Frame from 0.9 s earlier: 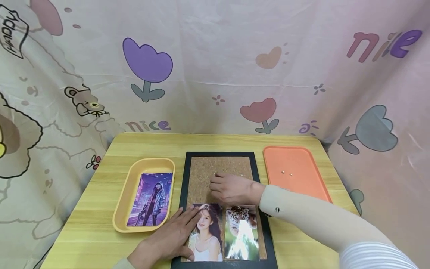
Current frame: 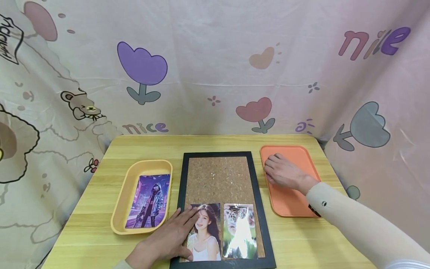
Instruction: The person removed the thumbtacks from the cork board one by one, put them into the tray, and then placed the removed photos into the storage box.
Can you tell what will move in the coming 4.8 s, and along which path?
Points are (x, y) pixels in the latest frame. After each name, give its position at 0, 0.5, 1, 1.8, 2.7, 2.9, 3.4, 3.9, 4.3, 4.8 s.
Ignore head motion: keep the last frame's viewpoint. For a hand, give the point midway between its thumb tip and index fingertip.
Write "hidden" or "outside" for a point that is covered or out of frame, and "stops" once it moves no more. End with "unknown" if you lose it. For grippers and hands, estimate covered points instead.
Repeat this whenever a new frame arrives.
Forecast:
portrait photo of a woman in a white top: (205, 233) (205, 233) (205, 233) (205, 233) (205, 233) (203, 233) (204, 233) (203, 232) (201, 226) (202, 212)
left hand: (194, 239) (194, 239) (194, 239) (193, 240) (181, 204) (181, 206) (183, 206) (189, 217) (190, 215) (187, 202)
right hand: (266, 172) (284, 171) (286, 169) (261, 178) (211, 230) (210, 232) (211, 233) (211, 232) (215, 226) (239, 208)

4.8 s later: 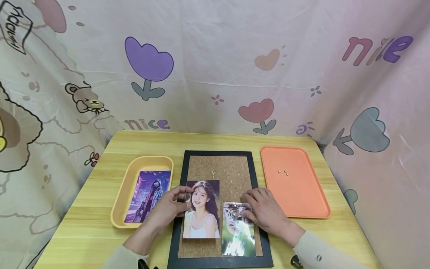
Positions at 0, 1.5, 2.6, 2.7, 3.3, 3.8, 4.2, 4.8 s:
portrait photo of a woman in a white top: (202, 209) (157, 182) (146, 194) (147, 194) (152, 193) stops
left hand: (187, 199) (142, 174) (131, 185) (132, 185) (136, 185) stops
right hand: (238, 207) (250, 199) stops

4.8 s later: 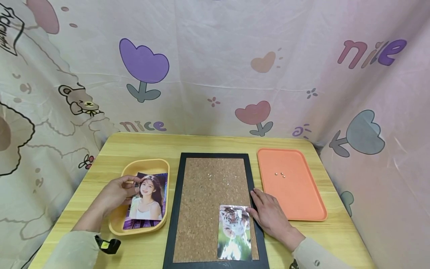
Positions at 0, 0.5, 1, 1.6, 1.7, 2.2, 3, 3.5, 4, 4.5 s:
left hand: (132, 187) (128, 185) (161, 189) (212, 224) (216, 228) (221, 231) (223, 233) (224, 236) (225, 237) unknown

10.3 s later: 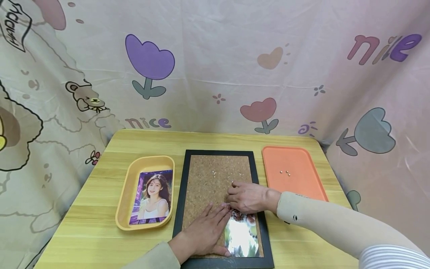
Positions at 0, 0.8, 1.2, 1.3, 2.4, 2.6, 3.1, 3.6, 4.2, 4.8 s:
right hand: (229, 209) (227, 209) (227, 209) (227, 209) (239, 196) (246, 195) (267, 184) (292, 173) (297, 172) (296, 171)

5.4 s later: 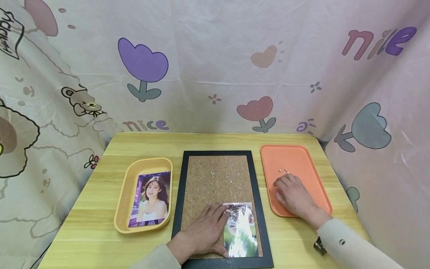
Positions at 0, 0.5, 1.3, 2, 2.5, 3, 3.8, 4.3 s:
tiger photo: (241, 229) (241, 229) (241, 229) (241, 230) (240, 228) (227, 208) (222, 200) (211, 192)
left hand: (227, 235) (213, 202) (214, 223) (222, 220) (225, 217) (214, 201) (207, 191) (196, 183)
right hand: (273, 190) (253, 214) (246, 227) stops

